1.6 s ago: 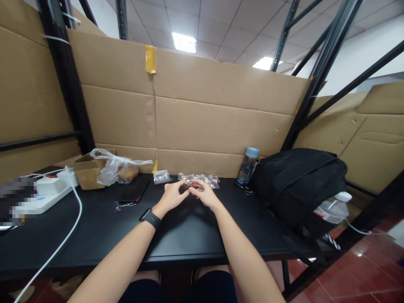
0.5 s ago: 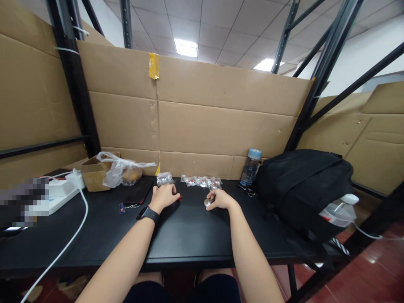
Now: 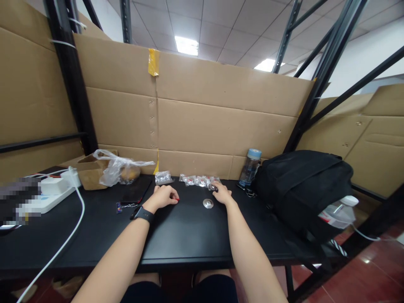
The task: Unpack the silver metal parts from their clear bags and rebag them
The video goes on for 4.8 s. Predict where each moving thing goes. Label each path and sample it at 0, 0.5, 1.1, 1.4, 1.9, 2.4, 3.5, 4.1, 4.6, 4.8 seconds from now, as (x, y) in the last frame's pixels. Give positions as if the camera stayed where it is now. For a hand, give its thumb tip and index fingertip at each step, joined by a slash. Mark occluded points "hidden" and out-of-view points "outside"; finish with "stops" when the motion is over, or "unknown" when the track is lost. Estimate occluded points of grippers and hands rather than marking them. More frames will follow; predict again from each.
silver metal disc: hidden hidden hidden hidden (191, 205) (191, 205) (191, 205) (193, 189) (206, 201) (207, 203)
small clear plastic bag: (211, 185) (201, 182) (192, 200) (193, 197) (192, 188) (191, 182) (164, 177) stops
small red piece: hidden hidden hidden hidden hidden hidden hidden (189, 190) (177, 200) hidden
left hand: (176, 202)/(177, 201) (190, 193)/(193, 184) (188, 193)/(188, 193) (186, 196)/(189, 187) (188, 186)/(184, 181) (191, 192)/(195, 191) (179, 186)/(181, 186) (190, 192)/(189, 191) (173, 198)/(176, 198) (182, 203)/(188, 202)
right hand: (215, 194)/(211, 184) (207, 185)/(206, 183) (194, 189)/(194, 195) (196, 186)/(195, 190) (196, 187)/(199, 177) (197, 185)/(200, 179) (191, 210)/(189, 199) (190, 196)/(193, 184) (208, 204)/(205, 196) (208, 208)/(205, 198)

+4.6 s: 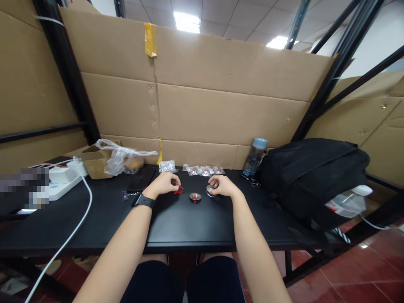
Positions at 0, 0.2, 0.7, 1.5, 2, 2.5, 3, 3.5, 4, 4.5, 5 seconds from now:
silver metal disc: (195, 197) (195, 197) (196, 195) (200, 201) (195, 179) (210, 181) (210, 192) stops
small clear plastic bag: hidden hidden hidden hidden hidden hidden hidden (212, 172) (213, 176) (215, 175) (203, 186)
small red piece: (195, 200) (195, 200) (197, 201) (199, 202) (193, 178) (186, 182) (182, 190) hidden hidden hidden hidden
left hand: (177, 187)/(180, 187) (186, 192)/(192, 190) (195, 193)/(195, 197) (198, 200)/(199, 202) (195, 180)/(197, 180) (182, 179)/(182, 181) (181, 186)/(181, 189) (184, 186)/(182, 190) (183, 186)/(182, 189) (184, 185)/(183, 188) (188, 184)/(190, 182)
right hand: (212, 193)/(209, 185) (211, 197)/(209, 187) (200, 197)/(197, 186) (206, 196)/(199, 185) (195, 186)/(196, 175) (209, 189)/(208, 179) (209, 192)/(209, 188) (207, 181)/(206, 177) (213, 182)/(213, 176) (219, 175)/(217, 177) (205, 177)/(203, 178)

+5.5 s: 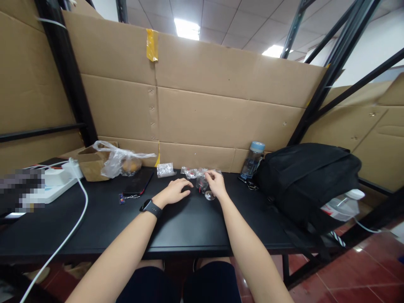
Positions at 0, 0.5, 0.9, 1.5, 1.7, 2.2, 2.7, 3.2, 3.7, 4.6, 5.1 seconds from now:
silver metal disc: hidden hidden hidden (199, 182) (199, 182) (199, 182) (197, 177) (196, 179) (210, 193) (209, 197) (209, 197)
small clear plastic bag: (203, 183) (200, 178) (192, 183) (182, 169) (167, 166) stops
small red piece: hidden hidden hidden hidden hidden hidden (194, 178) (192, 180) (181, 192) hidden hidden
small red piece: hidden hidden hidden hidden hidden hidden hidden hidden (200, 188) (195, 186) (191, 184)
left hand: (189, 192)/(193, 188) (191, 183)/(193, 178) (190, 178)/(186, 174) (182, 174)/(188, 173) (168, 169)/(172, 167) (176, 173)/(176, 171) (188, 180)/(190, 178) (192, 181)/(193, 183) (180, 191)/(180, 192) (187, 182)/(191, 183) (188, 182)/(188, 183)
right hand: (206, 174)/(203, 174) (210, 170)/(209, 169) (196, 183)/(198, 172) (199, 178)/(201, 171) (199, 184)/(199, 178) (195, 183)/(199, 183) (193, 178)/(197, 176) (193, 183)/(196, 174) (213, 197)/(210, 190) (196, 182)/(195, 183) (197, 179)/(195, 180)

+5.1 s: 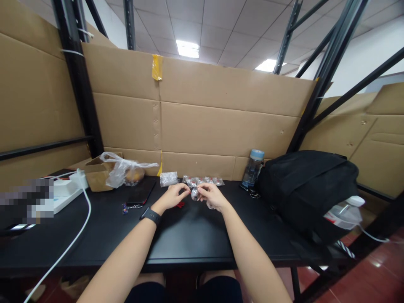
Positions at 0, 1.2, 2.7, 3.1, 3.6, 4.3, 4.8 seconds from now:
silver metal disc: (195, 194) (211, 204) stops
silver metal disc: hidden hidden (202, 181) (197, 181) (191, 185) (189, 192) (192, 189)
small clear plastic bag: (217, 181) (216, 183) (197, 184) (193, 181) (192, 184) (225, 190) (225, 190)
small red piece: (193, 193) (181, 203) hidden hidden hidden hidden hidden
left hand: (190, 191)/(190, 193) (179, 197)/(181, 197) (189, 186)/(189, 185) (189, 184)/(189, 181) (189, 186)/(187, 185) (189, 190)/(188, 193) (189, 184)/(189, 186)
right hand: (198, 188)/(196, 189) (217, 188)/(219, 185) (208, 177)/(208, 177) (203, 179)/(205, 179) (202, 181)/(203, 181) (197, 195)/(196, 185) (190, 193)/(188, 183)

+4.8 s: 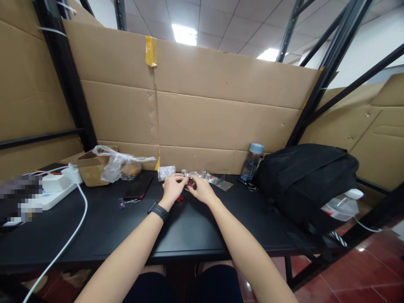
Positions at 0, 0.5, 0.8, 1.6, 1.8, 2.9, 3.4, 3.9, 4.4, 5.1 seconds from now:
silver metal disc: (191, 183) (191, 180) (191, 180) (198, 184) (209, 195) hidden (210, 199) hidden hidden hidden
silver metal disc: hidden hidden hidden (189, 186) (189, 186) (189, 178) (194, 181) (210, 193) (210, 197) (210, 197)
small clear plastic bag: (224, 184) (224, 184) (224, 184) (224, 184) (224, 184) (224, 184) (224, 184) (222, 184) (221, 184) (194, 183)
small red piece: hidden (190, 180) (188, 180) (181, 193) (180, 196) hidden hidden hidden hidden hidden
small red piece: hidden hidden hidden (188, 188) (188, 188) (189, 179) (192, 181) (179, 190) (179, 194) hidden
left hand: (187, 178)/(188, 180) (187, 176)/(190, 176) (189, 182)/(190, 184) (183, 190)/(183, 191) (175, 194)/(176, 195) (189, 181)/(190, 183) (192, 180)/(192, 179) (175, 188)/(179, 188) (176, 189)/(179, 190) (195, 188)/(192, 169)
right hand: (189, 187)/(186, 177) (187, 187)/(187, 173) (187, 189)/(187, 177) (198, 191)/(196, 182) (210, 199)/(208, 190) (189, 194)/(190, 178) (190, 191)/(191, 177) (209, 203)/(207, 193) (224, 187)/(219, 180) (202, 190)/(194, 190)

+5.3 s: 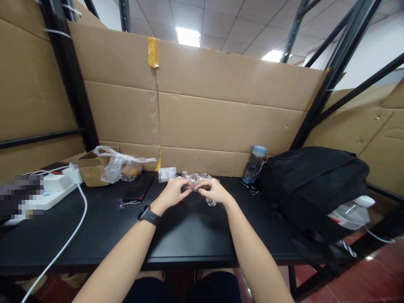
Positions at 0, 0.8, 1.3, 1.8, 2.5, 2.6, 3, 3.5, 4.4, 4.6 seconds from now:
silver metal disc: hidden hidden hidden hidden (200, 178) (199, 179) (201, 179) (200, 176) (192, 179) (199, 191)
small clear plastic bag: (194, 187) (168, 172) stops
small clear plastic bag: (212, 180) (212, 180) (212, 181) (210, 183) (195, 179) (194, 179) (193, 179) (198, 176) (197, 178) (218, 179)
left hand: (191, 189)/(193, 188) (173, 177)/(171, 174) (182, 178)/(183, 175) (186, 183)/(188, 182) (193, 179)/(186, 173) (190, 182)/(185, 174) (186, 182)/(183, 171) (188, 178)/(191, 177) (191, 182)/(190, 182) (197, 189)/(195, 191)
right hand: (200, 191)/(194, 190) (212, 187)/(212, 179) (210, 185)/(211, 181) (214, 179)/(212, 182) (197, 181)/(201, 176) (196, 183)/(199, 176) (200, 181)/(201, 175) (202, 178)/(204, 172) (204, 177)/(205, 174) (225, 179)/(226, 172)

